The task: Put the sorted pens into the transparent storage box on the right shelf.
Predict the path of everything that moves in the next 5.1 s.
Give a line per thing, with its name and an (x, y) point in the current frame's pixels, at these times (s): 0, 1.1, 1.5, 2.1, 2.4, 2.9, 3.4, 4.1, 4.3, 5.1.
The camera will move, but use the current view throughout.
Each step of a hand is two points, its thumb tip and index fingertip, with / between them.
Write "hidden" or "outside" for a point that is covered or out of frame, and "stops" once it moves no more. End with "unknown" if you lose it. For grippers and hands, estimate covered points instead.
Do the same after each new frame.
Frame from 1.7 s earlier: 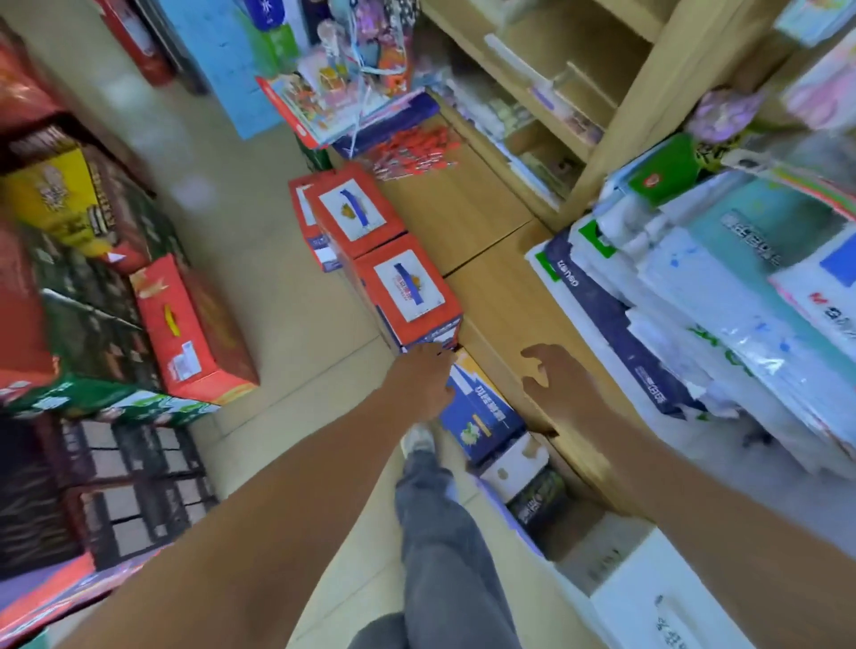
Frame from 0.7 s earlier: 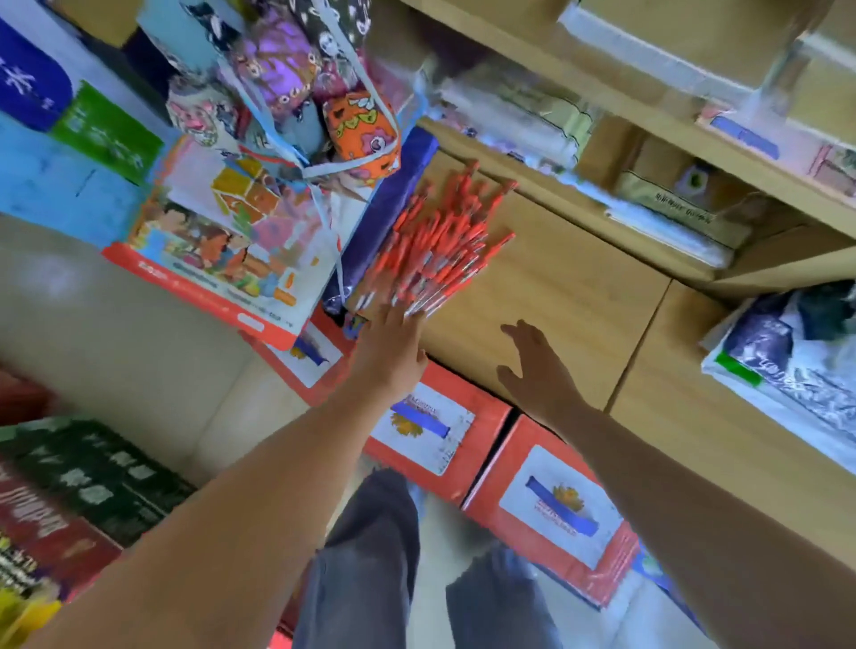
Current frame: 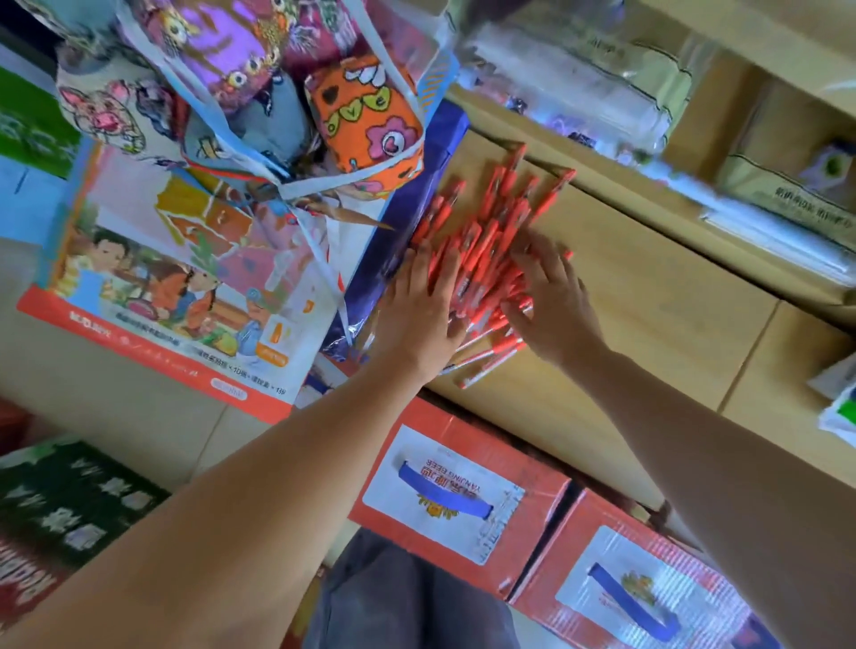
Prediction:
small bunch of red pens: (495, 345) (523, 376) (564, 354) (556, 333) (595, 327) (650, 355) (656, 368) (807, 485) outside hidden
bunch of red pens: hidden hidden hidden hidden (532, 329) (538, 336) (565, 330) (678, 431) outside hidden
left hand: (463, 318)/(448, 245) (474, 378)/(479, 336) (472, 369)/(488, 328) (478, 354)/(493, 306) (502, 359)/(515, 298) (501, 353)/(507, 332) (565, 340)/(549, 320) (719, 420)/(714, 432) outside unknown
right hand: (506, 302)/(515, 250) (536, 426)/(522, 375) (590, 352)/(573, 341) (552, 319)/(558, 291) (588, 337)/(599, 301) (642, 354)/(670, 339) (649, 369)/(669, 356) (783, 438)/(812, 459) outside unknown

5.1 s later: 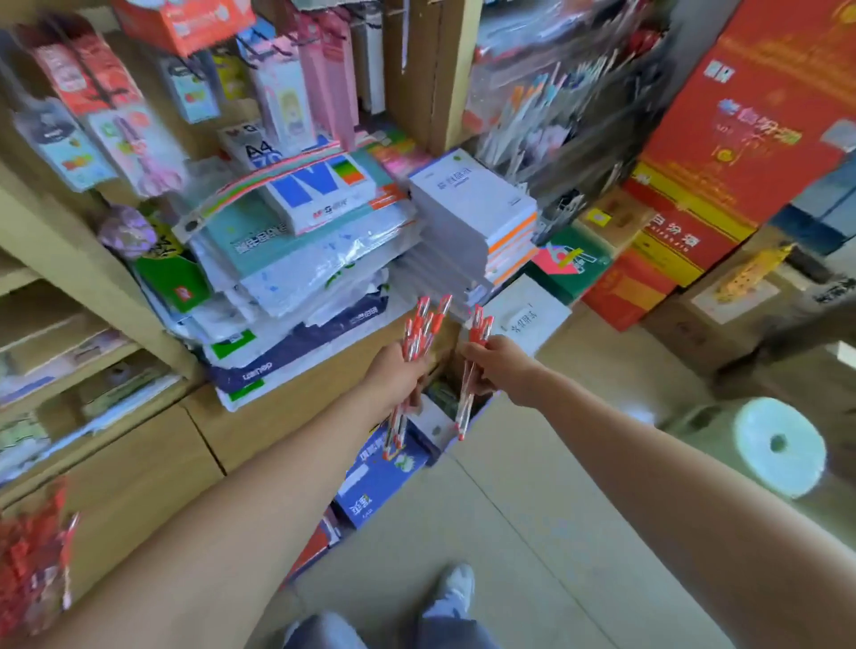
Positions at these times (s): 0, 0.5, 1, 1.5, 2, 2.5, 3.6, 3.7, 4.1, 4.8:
small bunch of red pens: (472, 369) (594, 239) (603, 161) (614, 115) (610, 95) (586, 116) (603, 96) stops
bunch of red pens: (411, 372) (537, 239) (556, 167) (581, 128) (580, 129) (582, 127) (609, 123) (598, 126) (587, 126) (587, 132)
left hand: (431, 357)/(424, 360) (555, 232)/(546, 237) (568, 157)/(566, 161) (590, 122)/(589, 122) (589, 119)/(585, 121) (589, 123)/(587, 123) (620, 107)/(617, 111) (607, 113)/(602, 118) (593, 117)/(596, 115) (590, 122)/(594, 122)
right hand: (463, 347)/(469, 364) (591, 229)/(590, 237) (598, 154)/(597, 162) (607, 110)/(614, 114) (606, 87)/(605, 97) (582, 116)/(580, 121) (608, 93)/(614, 94) (609, 85)/(614, 89) (603, 75)/(607, 81) (592, 98)/(595, 101)

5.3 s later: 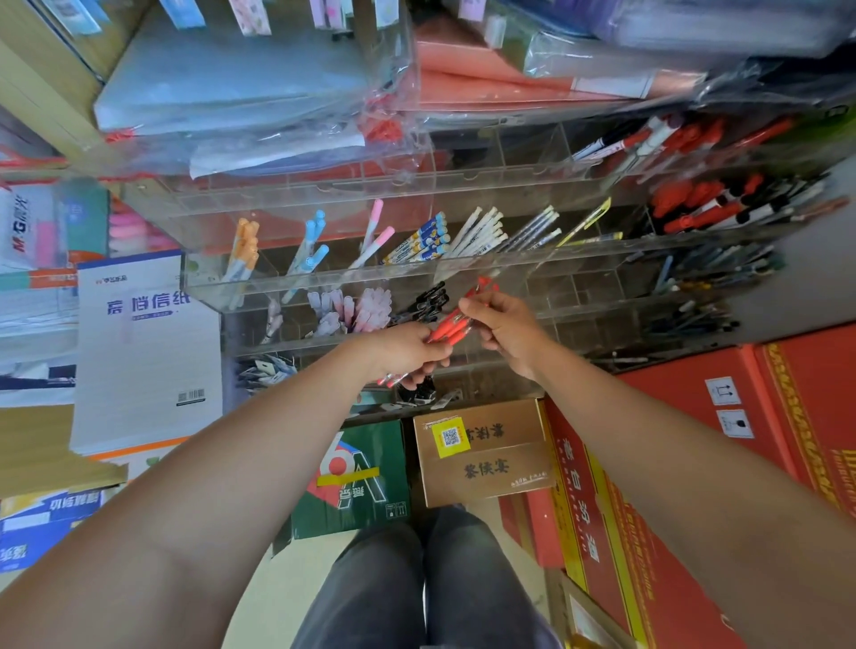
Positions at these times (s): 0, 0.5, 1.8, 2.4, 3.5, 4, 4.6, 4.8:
bunch of red pens: (431, 343) (515, 282) (467, 301) hidden hidden hidden hidden hidden
left hand: (452, 349)/(447, 364) (452, 350)/(448, 314) (406, 375)/(410, 352) outside outside outside outside outside
right hand: (459, 306)/(462, 310) (538, 257)/(549, 260) (455, 319)/(455, 314) (69, 545)/(60, 543) outside outside outside outside

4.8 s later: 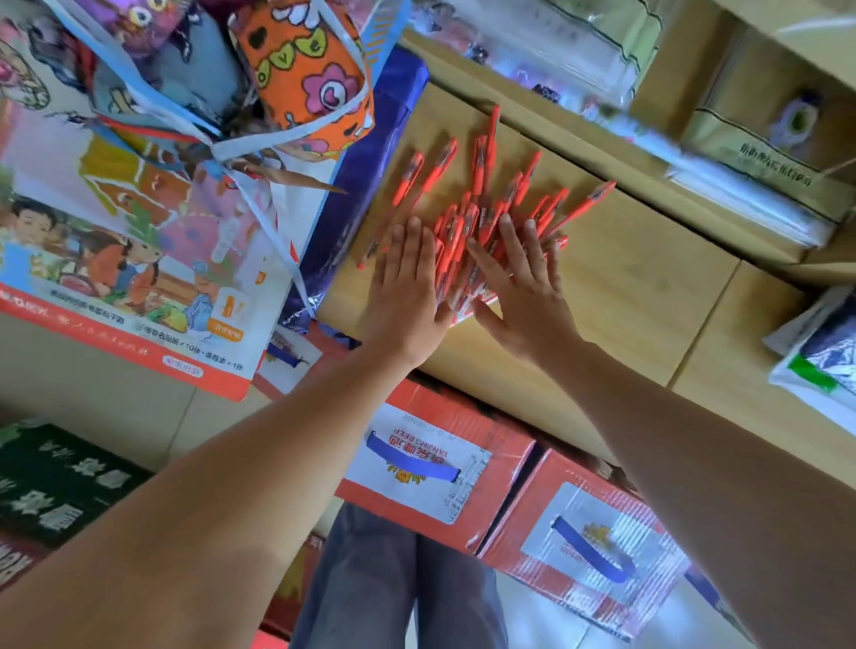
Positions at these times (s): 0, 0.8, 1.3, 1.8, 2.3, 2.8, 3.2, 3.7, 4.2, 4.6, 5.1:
small bunch of red pens: (421, 234) (409, 254) (414, 265) (400, 268) (371, 275) (358, 299) (371, 304) (465, 382) hidden hidden hidden
bunch of red pens: (461, 254) (461, 254) (461, 254) (461, 254) (449, 278) (443, 286) (463, 296) (603, 382) hidden hidden hidden
left hand: (452, 293)/(421, 226) (416, 284)/(391, 230) (426, 277)/(390, 253) (406, 270)/(387, 264) (385, 273)/(375, 279) (378, 286)/(372, 295) (392, 292)/(385, 303) (463, 321)/(465, 338) outside outside unknown
right hand: (475, 300)/(474, 239) (471, 316)/(475, 252) (485, 309)/(492, 269) (485, 288)/(486, 278) (446, 267)/(486, 272) (441, 273)/(472, 277) (452, 283)/(476, 291) (551, 306)/(547, 334) outside outside unknown

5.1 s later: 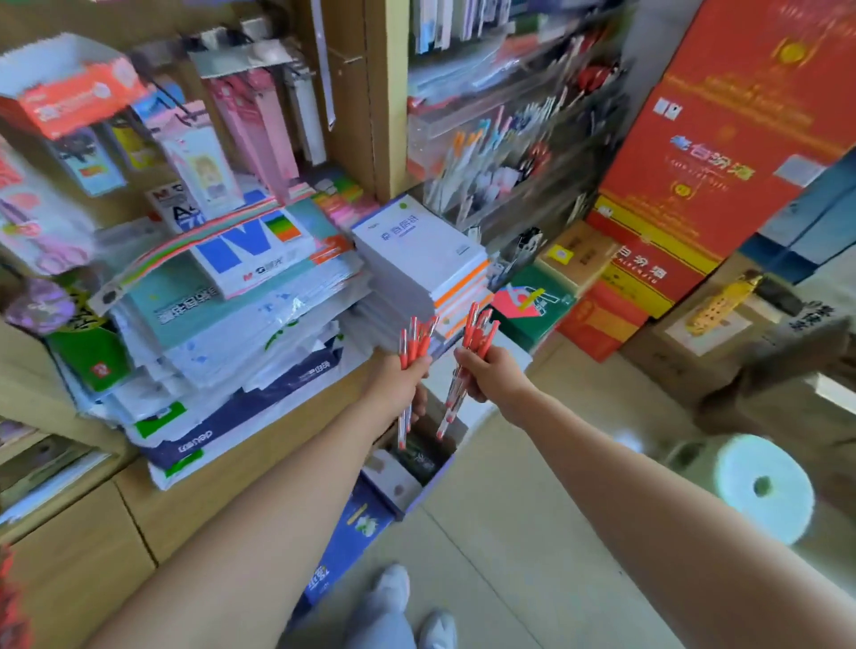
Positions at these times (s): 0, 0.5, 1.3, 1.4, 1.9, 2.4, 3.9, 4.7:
small bunch of red pens: (409, 377) (541, 228) (573, 141) (567, 141) (551, 135) (552, 133) (559, 139) (589, 113)
bunch of red pens: (465, 364) (569, 243) (584, 149) (581, 143) (559, 119) (549, 138) (535, 156) (535, 156)
left hand: (428, 356)/(427, 377) (541, 235)/(538, 246) (558, 159)/(557, 164) (554, 157)/(551, 163) (537, 154)/(540, 155) (535, 154)/(538, 156) (545, 162)/(547, 164) (581, 143)/(575, 150)
right hand: (458, 350)/(466, 369) (566, 233)/(566, 244) (581, 140)/(584, 148) (575, 135)/(577, 146) (554, 114)/(558, 122) (546, 135)/(545, 143) (550, 142)/(549, 140) (565, 128)/(574, 129)

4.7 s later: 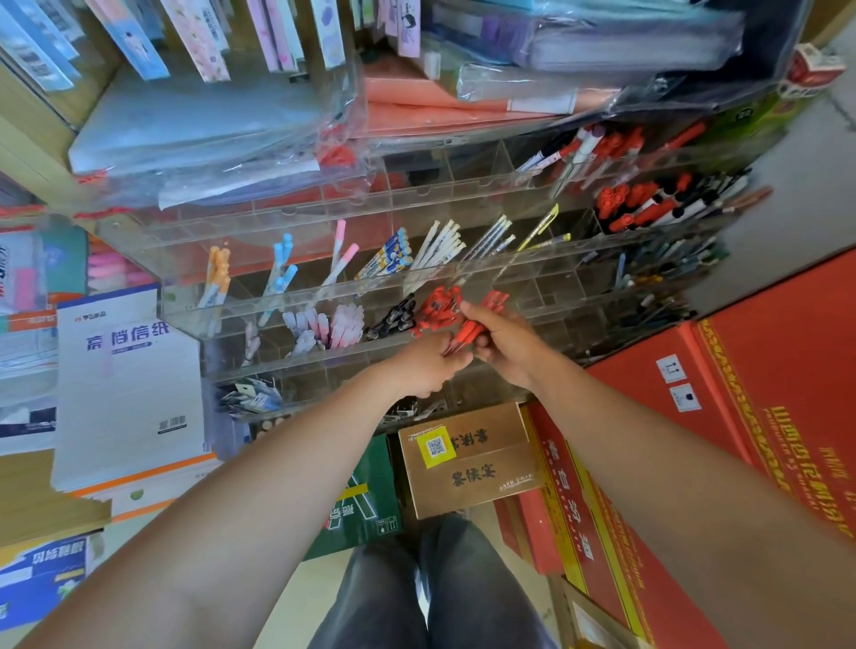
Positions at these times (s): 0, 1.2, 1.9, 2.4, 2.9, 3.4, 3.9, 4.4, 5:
small bunch of red pens: (467, 332) (477, 310) (382, 372) hidden hidden hidden hidden hidden hidden
left hand: (472, 354)/(469, 352) (437, 341)/(425, 298) (156, 468)/(169, 461) outside outside outside outside outside outside
right hand: (461, 309)/(472, 321) (477, 321)/(477, 307) (213, 418)/(204, 415) outside outside outside outside outside outside

